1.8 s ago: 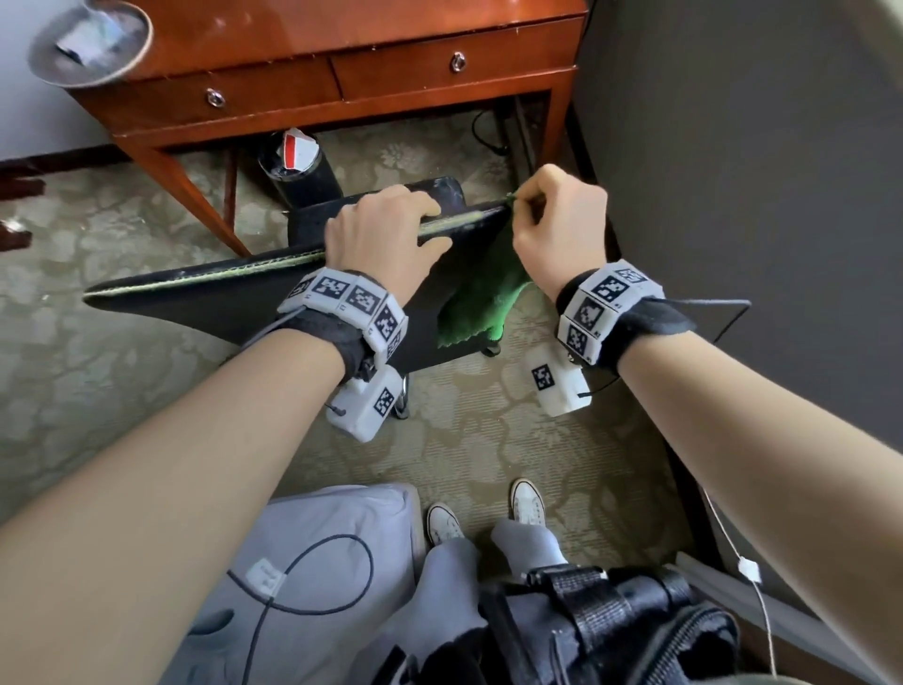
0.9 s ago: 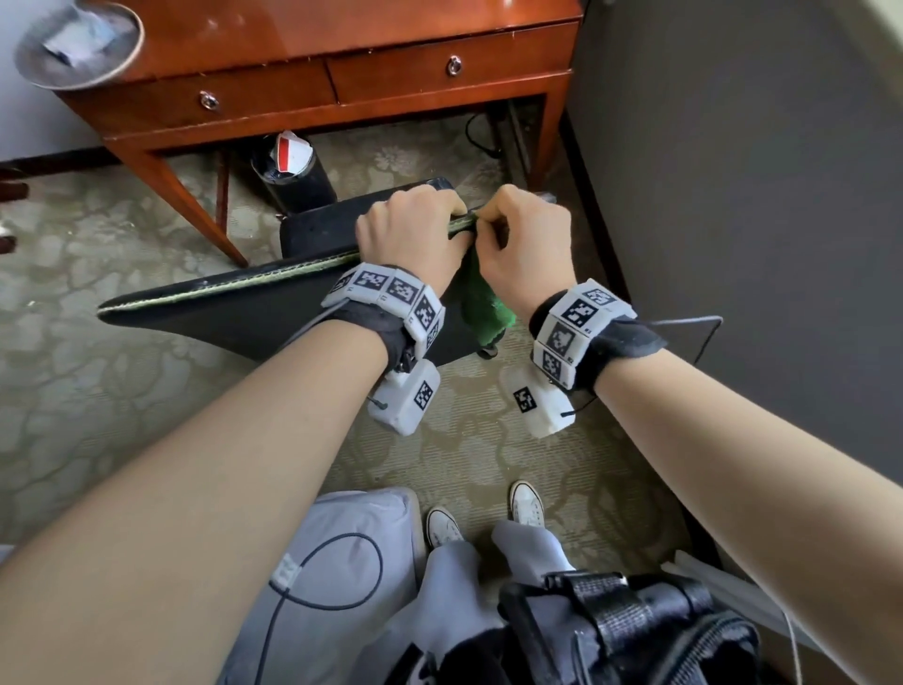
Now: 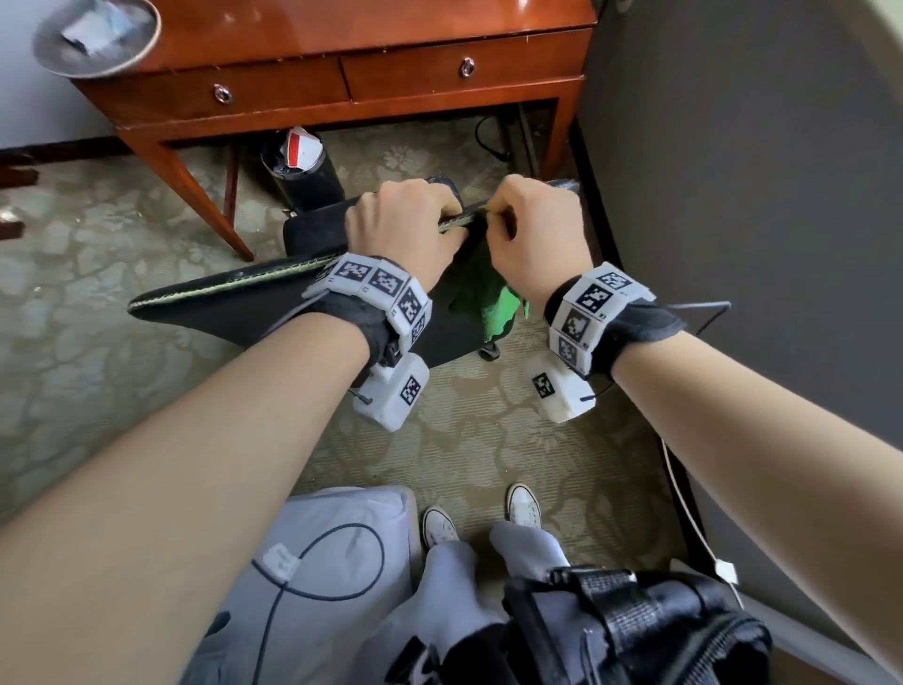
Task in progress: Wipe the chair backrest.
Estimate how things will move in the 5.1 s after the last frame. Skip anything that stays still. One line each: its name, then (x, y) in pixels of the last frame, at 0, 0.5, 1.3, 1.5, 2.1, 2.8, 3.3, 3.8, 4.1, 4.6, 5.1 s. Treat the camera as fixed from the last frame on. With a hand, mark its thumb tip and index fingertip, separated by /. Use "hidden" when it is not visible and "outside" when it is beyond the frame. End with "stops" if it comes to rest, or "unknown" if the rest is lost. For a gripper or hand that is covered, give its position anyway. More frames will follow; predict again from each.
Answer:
black swivel office chair: (416, 275) (403, 277) (407, 277) (414, 278) (392, 287) (409, 282) stops
green cleaning cloth: (488, 299) (481, 294) (467, 301) (482, 310) (452, 309) (474, 310) (476, 315) (455, 300) (473, 308) (465, 316) (461, 302)
left hand: (464, 221)/(457, 207) (431, 228)/(421, 209) (446, 222)/(437, 211) (442, 222)/(441, 210) (410, 235)/(401, 222) (424, 225)/(421, 214) (401, 237)/(398, 226) (421, 230)/(414, 218) (424, 227)/(419, 215) (398, 246)/(389, 236) (419, 243)/(411, 228)
right hand: (501, 218)/(499, 221) (526, 202)/(523, 208) (490, 216)/(490, 220) (462, 231)/(460, 236) (472, 223)/(469, 228) (448, 234)/(448, 236) (448, 233)/(446, 236) (468, 221)/(465, 220) (452, 231)/(449, 233) (445, 233)/(442, 235) (471, 221)/(465, 224)

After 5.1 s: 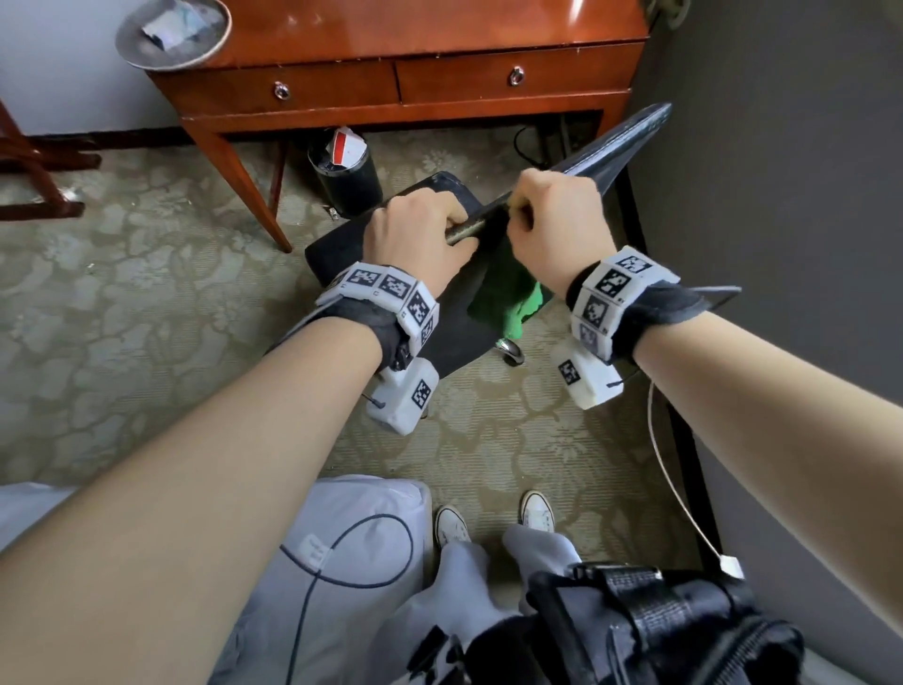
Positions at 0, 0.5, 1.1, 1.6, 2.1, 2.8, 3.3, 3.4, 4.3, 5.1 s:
black swivel office chair: (454, 275) (452, 272) (459, 268) (465, 266) (475, 257) (479, 255) (484, 254) (487, 253) (506, 218) (550, 150)
green cleaning cloth: (508, 294) (499, 301) (530, 293) (492, 315) (532, 289) (547, 297) (523, 322) (525, 327) (580, 283) (639, 207)
left hand: (474, 234)/(467, 220) (457, 244)/(445, 232) (453, 261)/(437, 248) (487, 249)/(472, 242) (479, 270)/(466, 253) (489, 285)/(477, 268) (506, 281)/(492, 279) (507, 277)/(493, 281) (564, 274)/(562, 228) (604, 161)/(610, 154)
right hand: (525, 217)/(518, 220) (515, 224)/(511, 224) (533, 216)/(527, 217) (516, 237)/(512, 240) (526, 232)/(522, 237) (560, 220)/(550, 224) (551, 240)/(547, 246) (541, 260)/(538, 265) (616, 215)/(600, 210) (650, 147)/(654, 151)

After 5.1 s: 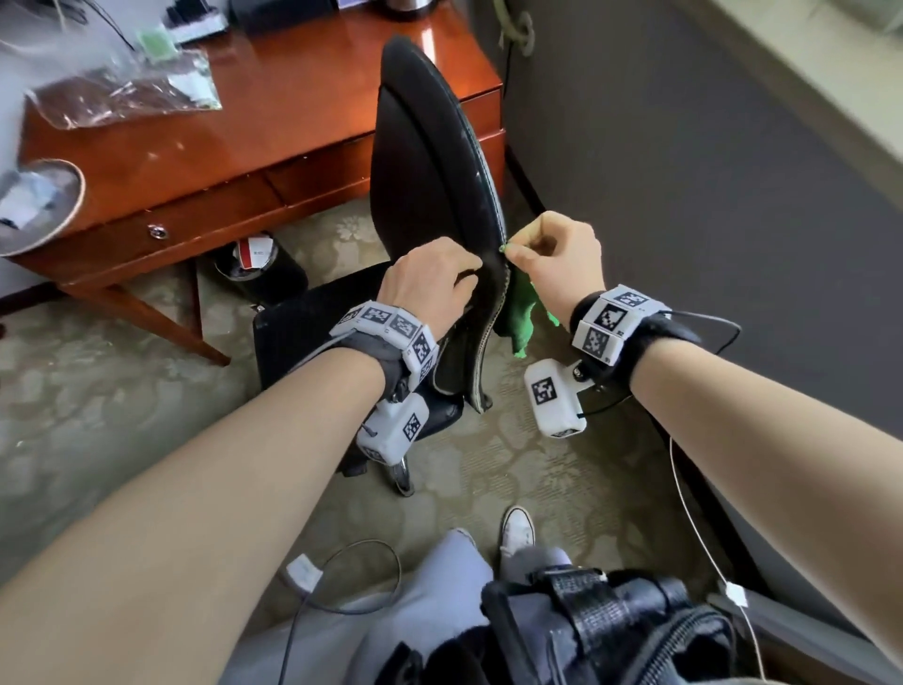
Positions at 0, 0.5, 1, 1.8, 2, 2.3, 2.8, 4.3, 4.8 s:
black swivel office chair: (416, 275) (411, 257) (399, 257) (400, 256) (404, 254) (400, 251) (399, 251) (398, 228) (413, 223)
green cleaning cloth: (522, 308) (514, 313) (504, 314) (507, 310) (519, 296) (523, 253) (516, 300) (515, 262) (518, 265)
left hand: (473, 274)/(479, 260) (505, 231)/(516, 233) (511, 231)/(515, 236) (500, 228)/(522, 210) (498, 225)/(514, 190) (498, 233)/(516, 180) (500, 233)/(515, 194) (498, 212)/(526, 185) (496, 193)/(521, 174)
right hand: (512, 248)/(517, 253) (524, 261)/(523, 265) (522, 260)/(524, 266) (518, 265)/(520, 267) (534, 228)/(542, 224) (516, 193)/(521, 199) (522, 235)/(524, 242) (524, 216)/(532, 213) (529, 219)/(540, 213)

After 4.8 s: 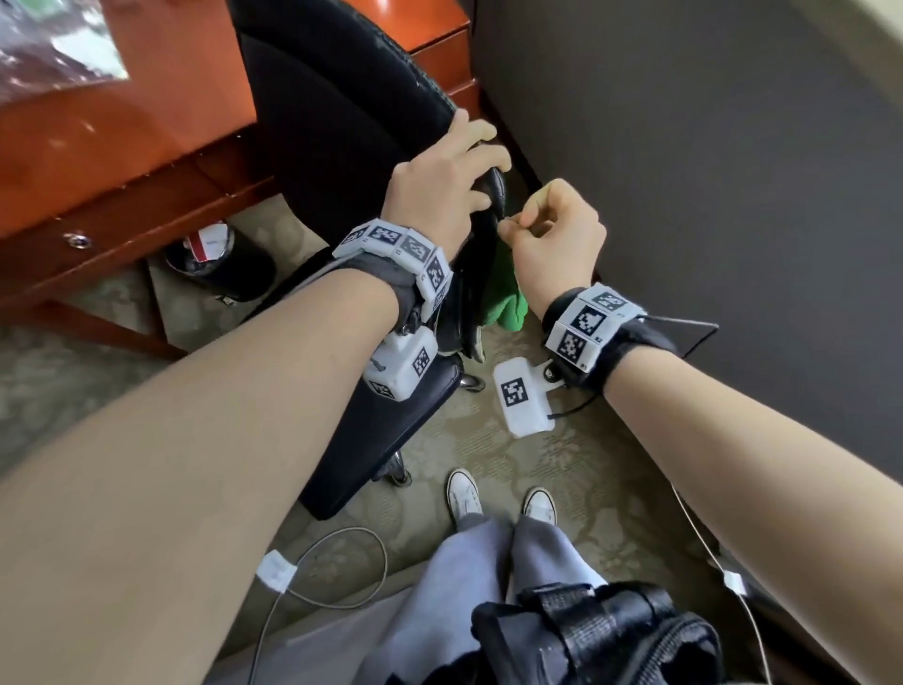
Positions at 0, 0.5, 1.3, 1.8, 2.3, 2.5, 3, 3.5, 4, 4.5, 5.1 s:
black swivel office chair: (367, 247) (356, 228) (354, 228) (348, 238) (368, 271) (371, 278) (390, 298) (397, 314) (396, 303) (394, 302) (396, 310)
green cleaning cloth: (504, 290) (490, 232) (475, 251) (479, 269) (482, 274) (478, 267) (481, 285) (479, 279) (479, 244) stops
left hand: (470, 198)/(500, 171) (468, 158)/(492, 133) (454, 142)/(487, 120) (443, 217)/(433, 152) (453, 276)/(441, 223) (450, 260)/(443, 220) (446, 228)/(439, 207) (445, 227)/(437, 198) (476, 204)/(394, 167) (458, 215)/(404, 174) (453, 235)/(413, 191)
right hand: (514, 228)/(528, 225) (514, 182)/(521, 179) (516, 217)/(508, 203) (482, 245)/(492, 219) (478, 224)/(482, 225) (474, 222)/(476, 218) (473, 249)/(478, 253) (469, 244)/(478, 245) (466, 208)/(476, 213) (465, 203)/(477, 210) (470, 201)/(480, 209)

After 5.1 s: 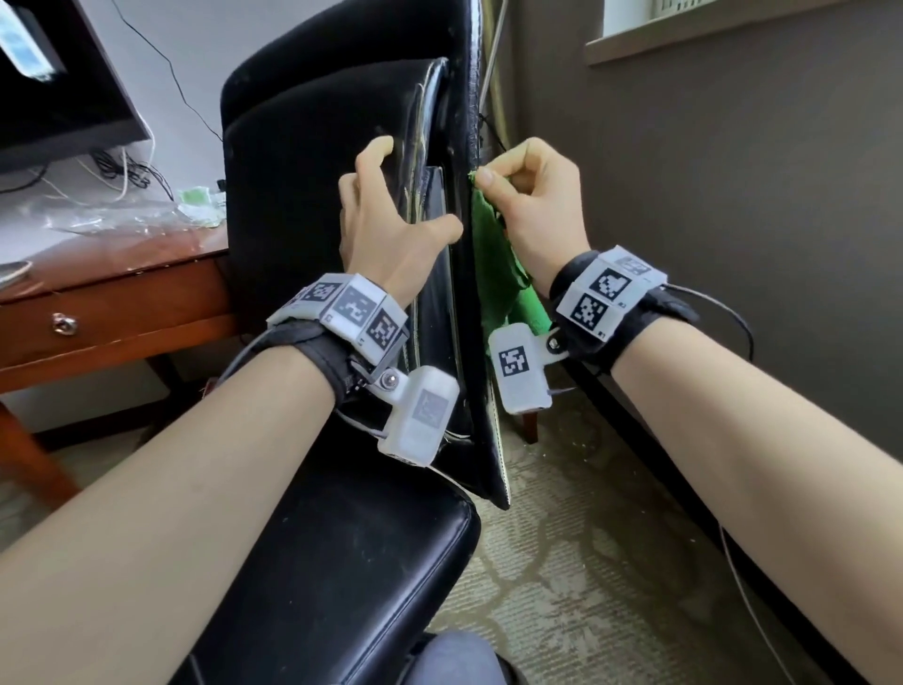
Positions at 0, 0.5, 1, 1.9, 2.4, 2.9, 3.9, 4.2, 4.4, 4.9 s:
black swivel office chair: (346, 374) (355, 395) (349, 414) (354, 405) (347, 408) (340, 423) (331, 441) (329, 432) (329, 430) (331, 464)
green cleaning cloth: (501, 266) (507, 332) (503, 340) (500, 356) (491, 294) (491, 399) (501, 503) (508, 538) (512, 555) (525, 577)
left hand: (449, 222)/(393, 144) (456, 300)/(379, 196) (453, 331)/(366, 255) (452, 329)/(372, 262) (454, 330)/(373, 262) (446, 355)/(366, 275) (451, 416)/(366, 355) (449, 454)/(377, 420) (464, 518)/(458, 499) (489, 519)/(464, 521)
right hand: (480, 173)/(495, 181) (486, 217)/(504, 225) (485, 210)/(509, 220) (490, 238)/(500, 249) (484, 168)/(497, 179) (475, 322)/(493, 322) (490, 417)/(504, 428) (495, 468)/(514, 479) (508, 470)/(522, 486) (520, 544)/(525, 535)

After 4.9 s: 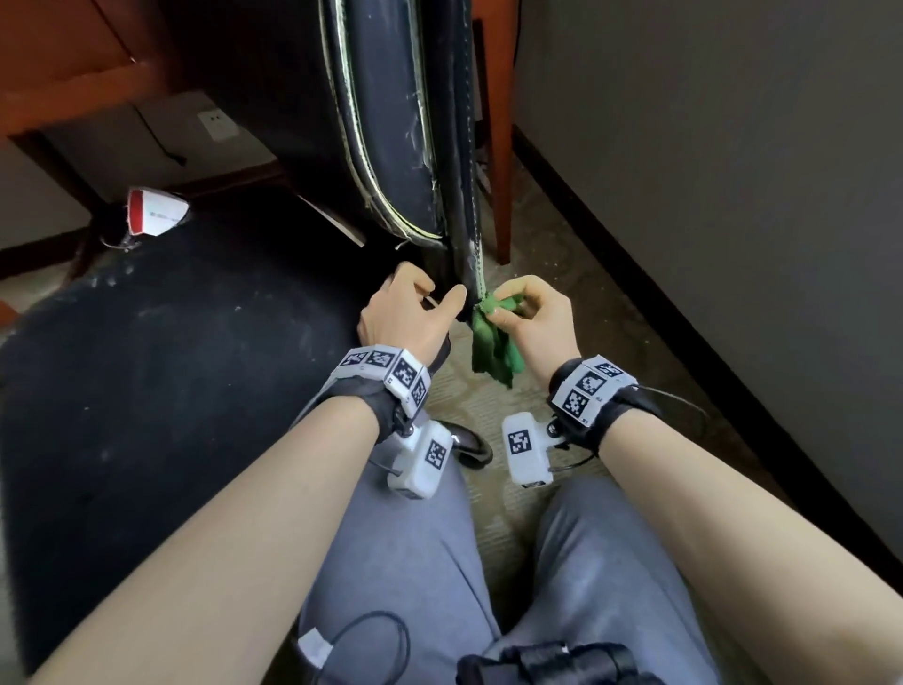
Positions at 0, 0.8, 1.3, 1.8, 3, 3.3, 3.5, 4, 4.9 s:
black swivel office chair: (275, 219) (292, 243) (289, 243) (283, 241) (276, 229) (272, 227) (270, 225) (262, 235) (270, 238)
green cleaning cloth: (495, 342) (476, 365) (489, 350) (486, 338) (489, 300) (483, 240) (485, 274) (447, 347) (462, 316)
left hand: (461, 285)/(434, 292) (459, 289)/(430, 292) (458, 285)/(428, 291) (458, 287)/(428, 291) (458, 286)/(431, 289) (458, 285)/(425, 283) (460, 286)/(430, 286) (447, 284)/(444, 299) (439, 237)/(413, 290)
right hand: (492, 315)/(497, 303) (494, 344)/(490, 334) (476, 294)/(493, 301) (472, 276)/(505, 280) (472, 246)/(508, 252) (463, 157)/(506, 161) (471, 218)/(504, 223) (451, 269)/(470, 278) (462, 223)/(487, 204)

